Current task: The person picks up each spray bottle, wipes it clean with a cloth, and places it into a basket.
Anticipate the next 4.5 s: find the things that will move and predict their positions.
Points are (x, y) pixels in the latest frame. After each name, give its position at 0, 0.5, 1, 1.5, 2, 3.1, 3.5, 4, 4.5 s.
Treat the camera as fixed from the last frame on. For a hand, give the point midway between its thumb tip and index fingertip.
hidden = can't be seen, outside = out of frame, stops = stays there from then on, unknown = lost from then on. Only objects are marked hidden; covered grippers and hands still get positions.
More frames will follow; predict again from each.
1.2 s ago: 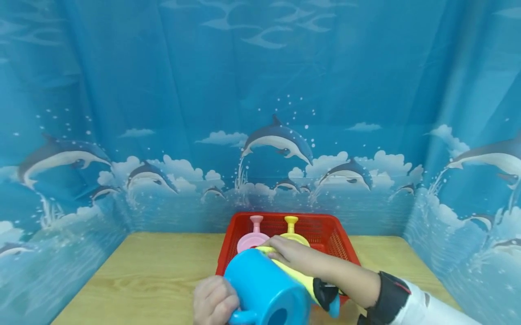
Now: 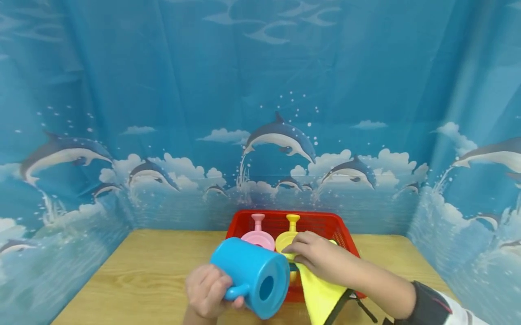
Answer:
blue watering can: (251, 275) (248, 274) (241, 263) (259, 262) (296, 248) (333, 247) (333, 251) (325, 255) (325, 257)
yellow cloth with black trim: (321, 291) (314, 289) (354, 290) (374, 285) (390, 270) (394, 267) (393, 268) (389, 268) (388, 279)
left hand: (237, 293) (230, 283) (210, 263) (229, 241) (265, 238) (328, 252) (335, 261) (331, 284) (323, 281)
right hand: (288, 263) (281, 266) (318, 260) (350, 243) (371, 227) (381, 229) (377, 231) (373, 232) (371, 245)

